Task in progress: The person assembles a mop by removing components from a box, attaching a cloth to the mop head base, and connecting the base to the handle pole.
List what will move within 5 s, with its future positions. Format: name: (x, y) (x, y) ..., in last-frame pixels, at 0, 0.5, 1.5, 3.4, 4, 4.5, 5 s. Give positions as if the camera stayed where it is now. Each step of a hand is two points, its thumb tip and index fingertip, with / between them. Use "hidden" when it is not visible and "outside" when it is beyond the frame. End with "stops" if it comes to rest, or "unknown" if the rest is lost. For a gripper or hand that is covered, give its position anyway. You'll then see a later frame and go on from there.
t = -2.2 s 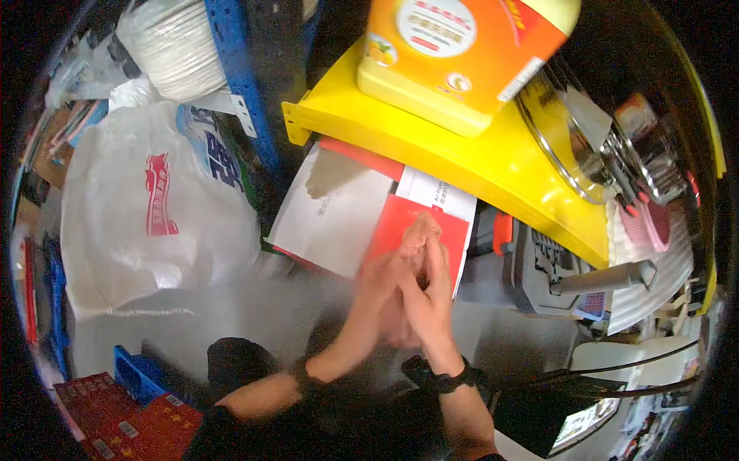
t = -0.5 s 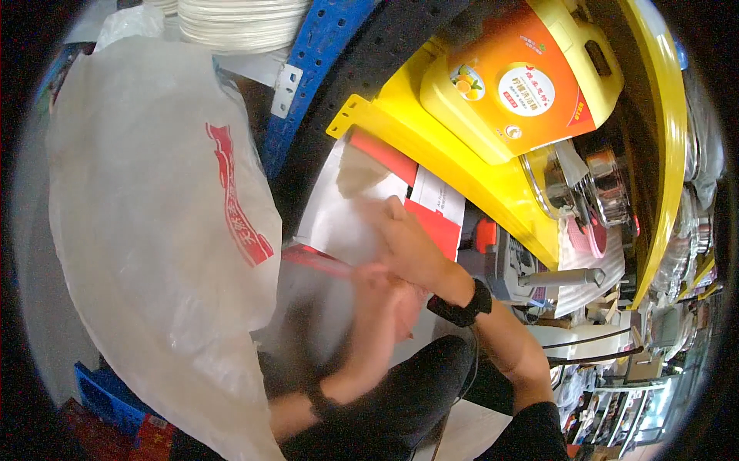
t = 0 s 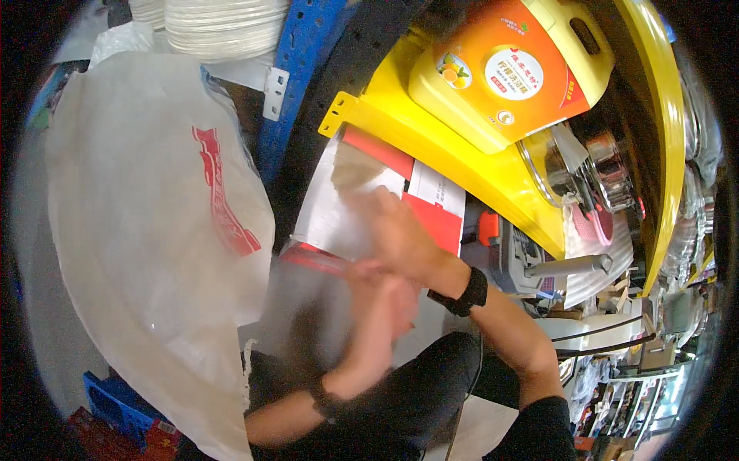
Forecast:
pink cloth: (398, 302) (387, 292) (407, 288) (355, 164) (425, 276) (436, 305) (435, 297)
left hand: (391, 276)/(386, 261) (378, 265)/(382, 257) (402, 265)/(408, 279) (361, 251)/(352, 222) (386, 264)/(380, 240) (384, 257)/(370, 229) (359, 247)/(352, 246)
right hand: (362, 240)/(349, 198) (366, 209)/(354, 179) (403, 228)/(397, 194) (351, 164)/(339, 150) (435, 267)/(407, 234) (458, 266)/(445, 274) (467, 279)/(424, 299)

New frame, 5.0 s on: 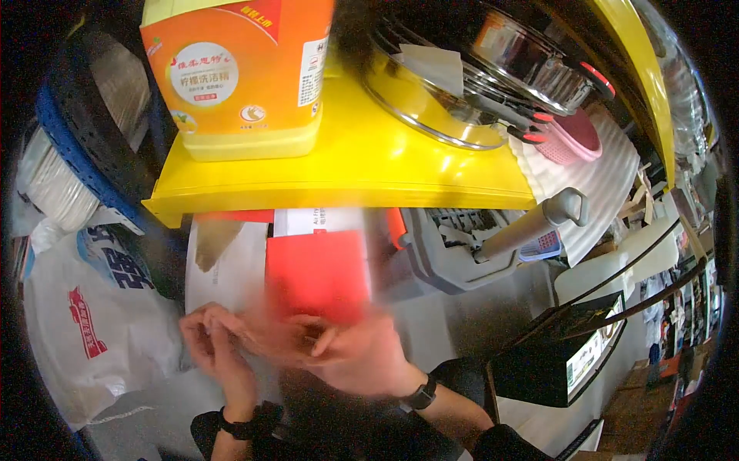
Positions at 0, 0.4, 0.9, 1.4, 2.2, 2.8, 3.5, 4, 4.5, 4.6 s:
pink cloth: (323, 343) (289, 345) (290, 361) (295, 361) (501, 336) (490, 365) (562, 344) (534, 320) (549, 293) (540, 286)
metal mop pole with gray grip: (520, 233) (520, 233) (520, 233) (520, 233) (520, 233) (520, 233) (520, 233) (527, 262) (569, 167) (582, 181)
gray mop bucket with orange clips: (462, 244) (462, 244) (462, 244) (462, 244) (466, 242) (444, 247) (442, 261) (453, 266) stops
left hand: (215, 320)/(214, 320) (253, 337)/(242, 338) (252, 365)/(238, 355) (273, 337)/(263, 318) (462, 295)/(459, 240) (433, 304)/(446, 264) (435, 341)/(442, 303) (530, 303)/(521, 280) (629, 208)/(593, 168) (639, 229)/(598, 181)
right hand: (357, 311)/(317, 347) (298, 370)/(294, 331) (268, 372)/(261, 347) (271, 370)/(264, 352) (474, 329)/(497, 338) (467, 365)/(492, 357) (577, 324)/(582, 313) (561, 280)/(556, 283) (565, 264)/(563, 262) (543, 273)/(546, 266)

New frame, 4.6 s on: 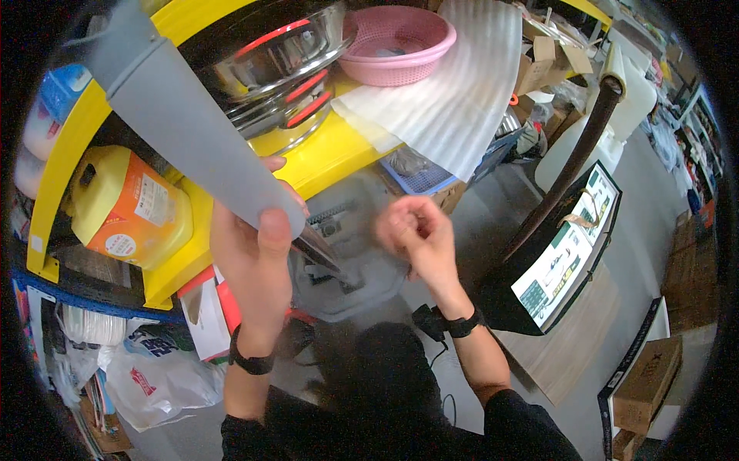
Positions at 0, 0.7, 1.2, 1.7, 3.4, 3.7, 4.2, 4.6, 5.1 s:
pink cloth: (398, 234) (400, 264) (519, 262) (414, 257) (399, 228) (406, 219) hidden hidden hidden
metal mop pole with gray grip: (242, 184) (300, 293) (353, 293) (349, 291) (362, 299) (325, 290) (313, 290) (324, 284) (346, 278)
gray striped mop pads: hidden hidden hidden hidden (381, 220) (361, 193) (357, 223) (353, 244) hidden
left hand: (264, 202)/(264, 163) (334, 298)/(327, 281) (357, 299)/(350, 282) (366, 306)/(347, 279) (367, 308)/(351, 287) (353, 295)/(334, 283) (340, 295)/(326, 282) (355, 297)/(339, 281) (378, 317)/(340, 277)
right hand: (396, 219)/(397, 211) (387, 303)/(381, 289) (390, 317)/(378, 295) (415, 313)/(413, 286) (427, 177)/(432, 165) (389, 145)/(403, 128) (355, 206)/(387, 189) (370, 259)/(372, 243) (374, 264)/(365, 253)

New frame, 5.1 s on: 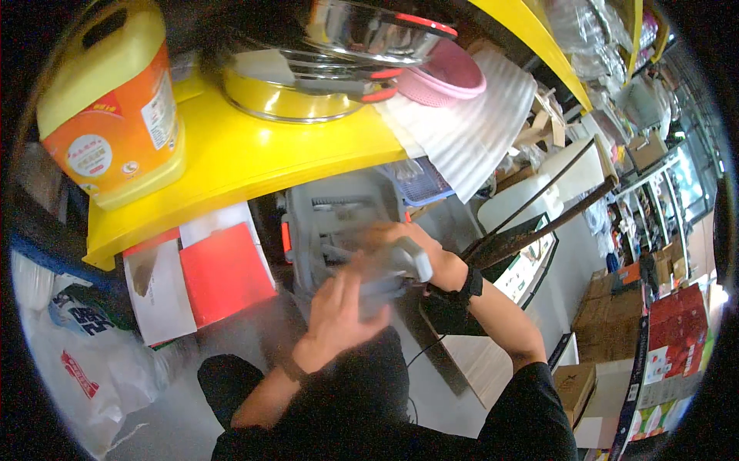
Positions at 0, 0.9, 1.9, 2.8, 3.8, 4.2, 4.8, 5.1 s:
pink cloth: hidden (424, 271) (430, 273) (424, 216) (572, 273) (519, 391) (334, 354) (335, 346)
flat gray mop head base: hidden hidden hidden (357, 181) (412, 214) (227, 360) (208, 315) (219, 314)
left hand: (385, 306)/(359, 262) (395, 313)/(370, 265) (385, 304)/(373, 267) (382, 304)/(374, 266) (316, 257)/(275, 227) (195, 268)/(200, 243) (128, 332)/(114, 317) (160, 318)/(137, 298)
right hand: (377, 256)/(367, 245) (401, 246)/(393, 229) (352, 206)/(360, 204) (423, 168)/(427, 171) (712, 176)/(691, 152) (482, 388)/(498, 370) (322, 318)/(313, 317) (344, 330)/(350, 310)

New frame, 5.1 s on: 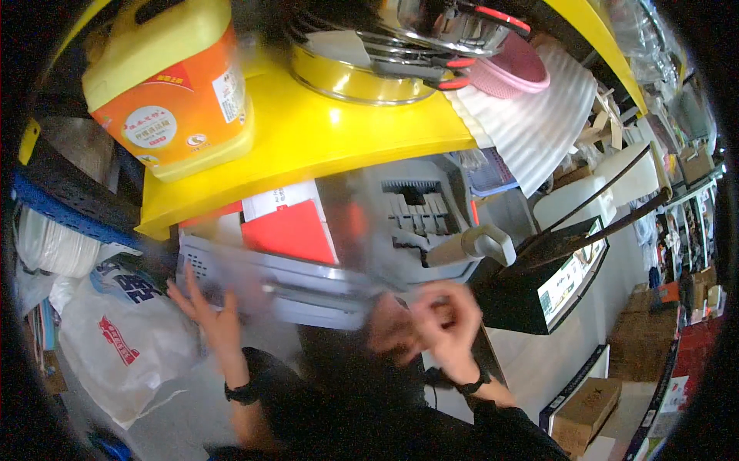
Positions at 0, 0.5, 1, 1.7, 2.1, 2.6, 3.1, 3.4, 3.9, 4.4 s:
pink cloth: (395, 328) (473, 288) (548, 240) (514, 300) (470, 308) (473, 311) (465, 299) (467, 299) (459, 307) (539, 278)
metal mop pole with gray grip: (456, 248) (517, 238) (550, 190) (537, 250) (508, 264) (495, 260) (469, 258) (467, 262) (475, 259) (600, 252)
flat gray mop head base: (277, 288) (282, 282) (271, 277) (260, 266) stops
gray striped mop pads: hidden hidden hidden hidden hidden hidden (416, 178) (263, 245) (260, 248) (276, 245)
left hand: (214, 289)/(190, 268) (250, 262)/(229, 240) (325, 317)/(313, 255) (378, 278)/(382, 247) (419, 265)/(421, 244) (442, 250)/(433, 231) (285, 137)/(277, 110) (85, 261)/(94, 221) (177, 287)/(172, 276) (217, 280)/(189, 267)
right hand: (406, 313)/(414, 294) (504, 226)/(517, 217) (626, 143)/(608, 144) (613, 276)/(618, 236) (467, 274)/(476, 256) (466, 276)/(463, 253) (461, 260)/(460, 237) (459, 269)/(457, 249) (449, 268)/(449, 256) (657, 213)/(623, 193)

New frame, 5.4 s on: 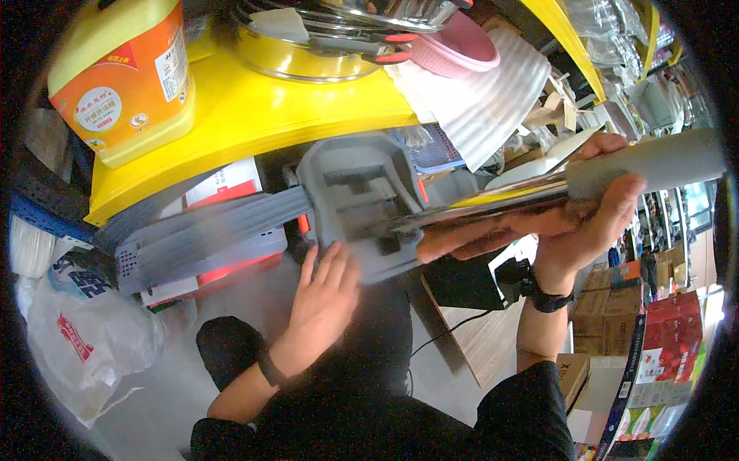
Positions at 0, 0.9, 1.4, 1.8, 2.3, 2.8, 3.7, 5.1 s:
pink cloth: (491, 234) (610, 321) (595, 367) (568, 369) (504, 317) (488, 314) (464, 317) (535, 341)
metal mop pole with gray grip: (560, 187) (593, 274) (553, 339) (539, 357) (528, 331) (522, 328) (504, 301) (541, 320)
gray striped mop pads: (214, 227) (214, 227) (214, 227) (214, 227) (214, 227) (214, 227) (221, 241) (198, 230)
left hand: (356, 291)/(354, 260) (359, 285)/(353, 256) (379, 256)/(360, 238) (390, 257)/(362, 238) (399, 246)/(365, 227) (409, 245)/(372, 256) (236, 256)/(219, 211) (223, 220)/(211, 203)
right hand: (637, 180)/(597, 139) (702, 332)/(700, 300) (664, 387)/(665, 359) (614, 383)/(610, 360) (577, 332)/(562, 324) (528, 317)/(526, 322) (499, 293)/(500, 286) (645, 330)/(655, 304)

